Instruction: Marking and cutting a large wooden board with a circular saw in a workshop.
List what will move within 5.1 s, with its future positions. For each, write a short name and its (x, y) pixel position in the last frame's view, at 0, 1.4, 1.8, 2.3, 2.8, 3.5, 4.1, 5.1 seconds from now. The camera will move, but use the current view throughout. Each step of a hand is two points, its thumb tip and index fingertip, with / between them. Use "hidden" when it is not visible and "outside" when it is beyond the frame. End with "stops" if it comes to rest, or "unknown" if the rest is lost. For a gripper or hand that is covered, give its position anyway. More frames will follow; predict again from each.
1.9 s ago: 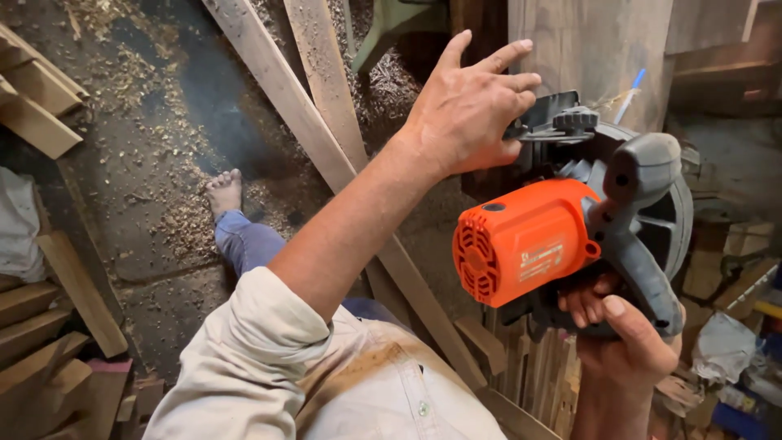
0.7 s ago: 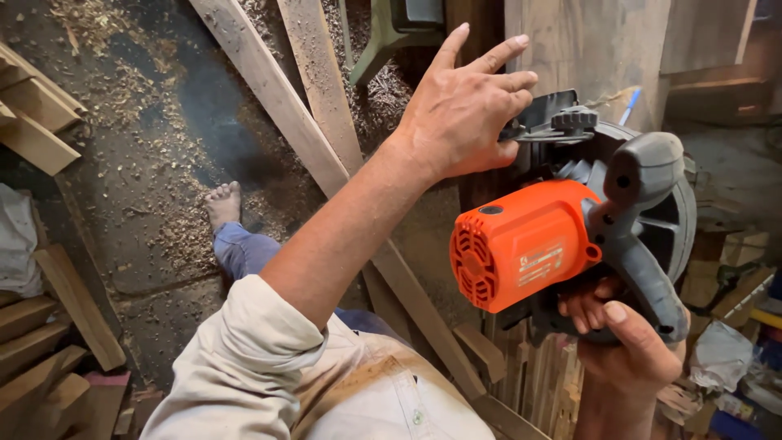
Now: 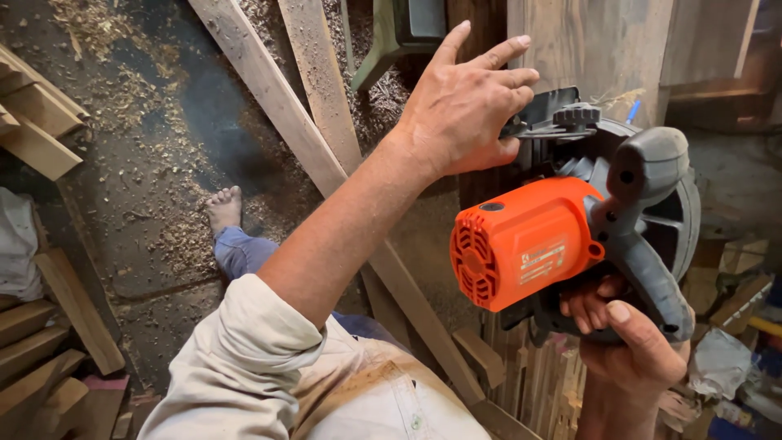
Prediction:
orange and grey circular saw: (582, 224) (586, 181) (587, 180) (585, 179) (576, 243) (547, 334) (556, 339) (557, 341)
left hand: (503, 142)/(520, 99) (501, 101)/(516, 64) (503, 96)/(518, 59) (502, 94)/(520, 53) (504, 167)/(518, 117) (483, 265)/(506, 222) (484, 262)/(510, 216) (492, 259)/(506, 221)
right hand: (628, 314)/(608, 299) (636, 273)/(614, 260) (637, 269)/(615, 259) (634, 266)/(612, 254) (608, 321)/(595, 297) (544, 409)/(538, 390) (574, 418)/(562, 403) (581, 420)/(569, 410)

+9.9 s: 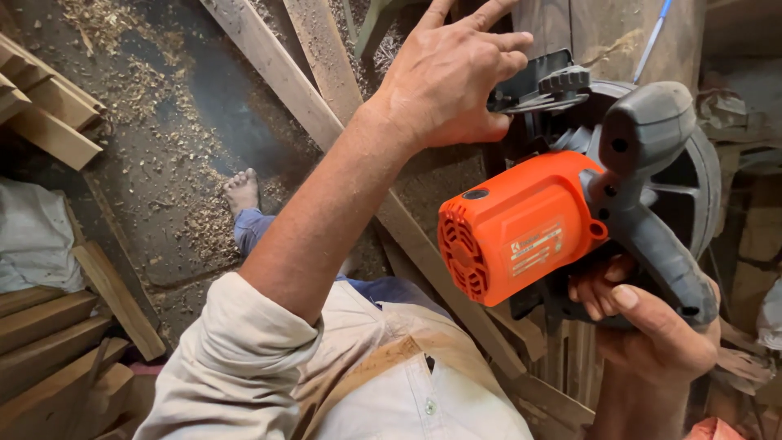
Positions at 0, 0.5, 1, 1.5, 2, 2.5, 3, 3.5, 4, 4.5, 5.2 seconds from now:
orange and grey circular saw: (586, 202) (586, 202) (585, 199) (592, 195) (586, 194) (589, 194) (587, 194) (586, 182) (586, 169) (584, 155) (587, 135)
left hand: (490, 118)/(512, 67) (489, 119)/(508, 71) (491, 119)/(514, 65) (495, 130)/(516, 68) (489, 131)/(511, 65) (501, 116)/(506, 68) (494, 118)/(511, 61) (488, 109)/(505, 54) (482, 94)/(499, 49) (484, 84)/(503, 31) (485, 70)/(503, 11)
right hand: (638, 298)/(615, 274) (636, 298)/(614, 273) (637, 300)/(613, 274) (633, 293)/(617, 275) (622, 292)/(608, 271) (642, 294)/(618, 274) (640, 292)/(615, 267) (643, 279)/(614, 256) (641, 262)/(622, 250) (640, 250)/(619, 231) (645, 228)/(618, 206)

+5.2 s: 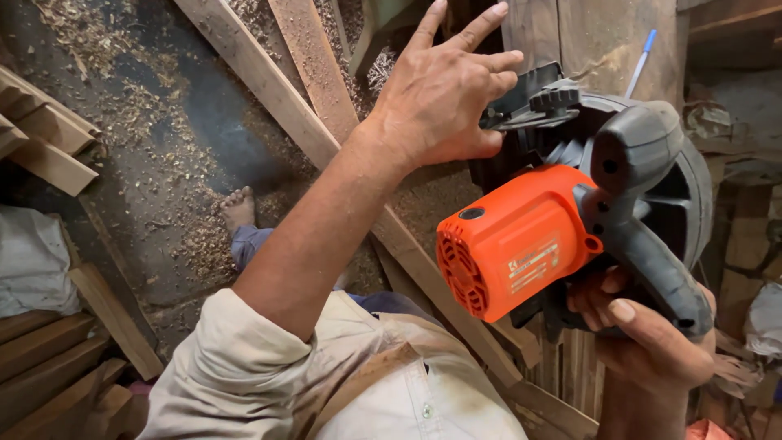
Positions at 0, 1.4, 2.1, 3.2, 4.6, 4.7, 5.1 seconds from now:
orange and grey circular saw: (583, 215) (578, 177) (577, 169) (577, 167) (569, 180) (575, 175) (583, 174)
left hand: (487, 138)/(505, 84) (482, 105)/(502, 45) (482, 100)/(503, 38) (483, 89)/(504, 29) (478, 107)/(499, 38) (480, 105)/(500, 38) (487, 95)/(503, 35)
right hand: (634, 312)/(610, 286) (630, 270)/(607, 245) (627, 265)/(608, 236) (627, 257)/(607, 228) (608, 263)/(591, 247) (615, 265)/(597, 249) (634, 265)/(612, 244)

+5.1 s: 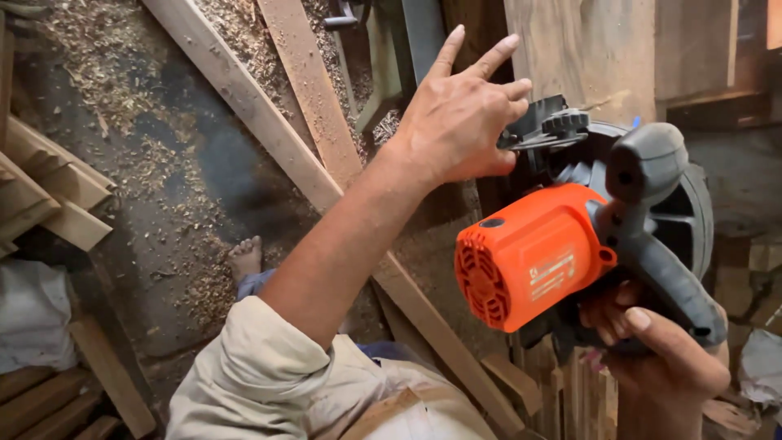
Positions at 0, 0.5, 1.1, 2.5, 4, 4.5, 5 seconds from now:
orange and grey circular saw: (595, 232) (586, 207) (584, 192) (586, 241) (586, 310) (586, 316) (574, 343)
left hand: (502, 159)/(514, 110) (496, 143)/(509, 89) (493, 130)/(506, 75) (494, 176)/(515, 115) (505, 281)/(522, 195) (507, 283)/(520, 206) (513, 286)/(523, 208)
right hand: (650, 318)/(627, 297) (644, 291)/(619, 273) (641, 274)/(617, 253) (621, 315)/(604, 288) unknown

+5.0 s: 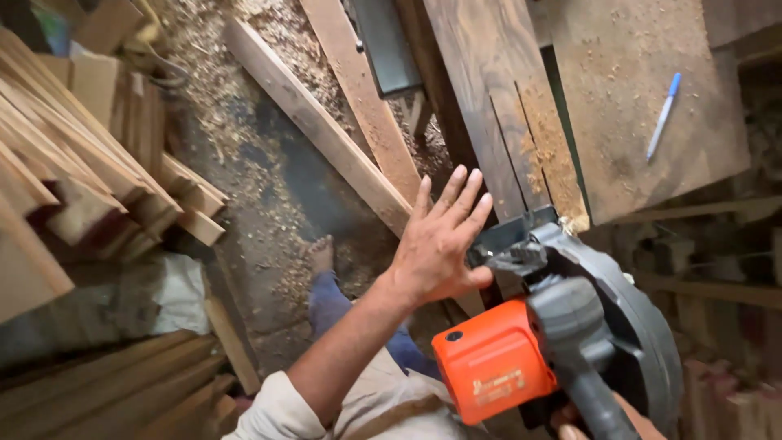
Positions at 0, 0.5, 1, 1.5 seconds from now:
orange and grey circular saw: (562, 336) (563, 327) (573, 322) (552, 324)
long wooden board with dark grain: (501, 104) (501, 104) (501, 104) (491, 74)
left hand: (484, 272)/(486, 195) (489, 267)/(484, 205) (452, 211)/(439, 165) (504, 155)/(464, 128)
right hand: (562, 434)/(563, 395) (585, 404)/(591, 374) (591, 399)/(588, 364) (570, 402)/(572, 360)

